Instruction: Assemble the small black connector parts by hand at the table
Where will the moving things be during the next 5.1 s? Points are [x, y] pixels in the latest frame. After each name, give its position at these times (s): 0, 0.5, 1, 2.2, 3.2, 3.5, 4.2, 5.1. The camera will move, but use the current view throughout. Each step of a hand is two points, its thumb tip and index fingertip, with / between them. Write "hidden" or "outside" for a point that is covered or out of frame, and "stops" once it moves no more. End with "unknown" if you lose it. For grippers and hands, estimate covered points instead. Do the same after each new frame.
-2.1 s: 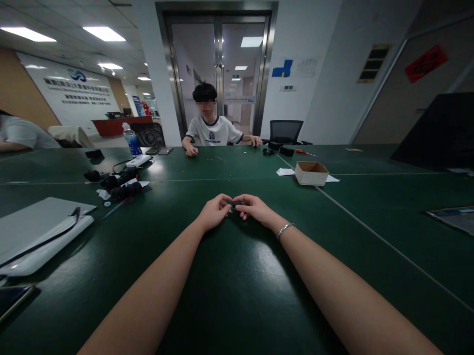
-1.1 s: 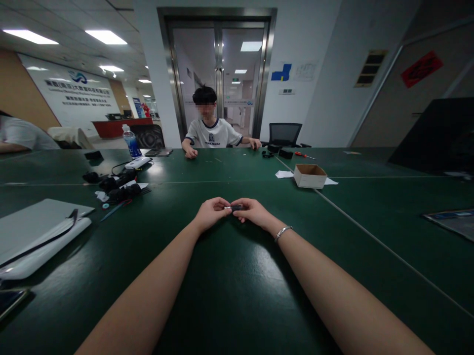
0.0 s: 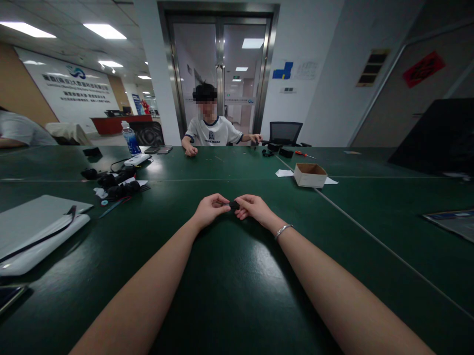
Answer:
left hand: [232, 209]/[227, 203] [232, 205]/[228, 201] [232, 204]/[229, 201] [226, 201]/[228, 198] stops

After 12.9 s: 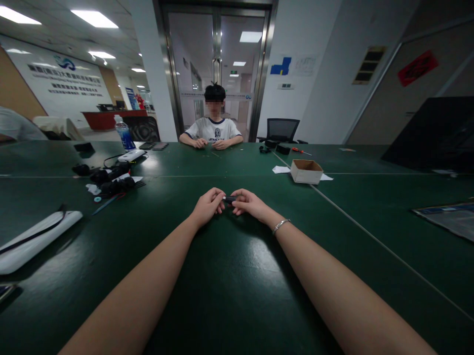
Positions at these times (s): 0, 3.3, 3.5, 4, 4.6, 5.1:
small black connector body: [230, 199] [249, 199] [249, 199] [243, 197] [243, 194] [235, 194]
small silver connector insert: [224, 197] [248, 194] [245, 193] [233, 197] stops
left hand: [225, 194]/[225, 197] [156, 198]/[157, 194] [232, 195]/[232, 189] [233, 198]/[234, 197] [233, 196]/[233, 195] [231, 193]/[231, 194]
right hand: [231, 204]/[231, 197] [243, 204]/[245, 201] [241, 202]/[243, 199] [240, 202]/[238, 196] [244, 191]/[241, 188] [238, 193]/[239, 189]

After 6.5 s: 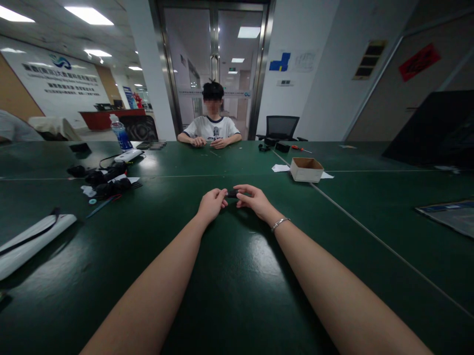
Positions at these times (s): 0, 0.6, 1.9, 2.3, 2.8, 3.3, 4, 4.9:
left hand: [226, 189]/[226, 199] [227, 189]/[226, 200] [226, 189]/[227, 200] [230, 195]/[228, 191] [222, 191]/[227, 189] [225, 191]/[225, 185] [225, 193]/[228, 187] [224, 194]/[229, 189]

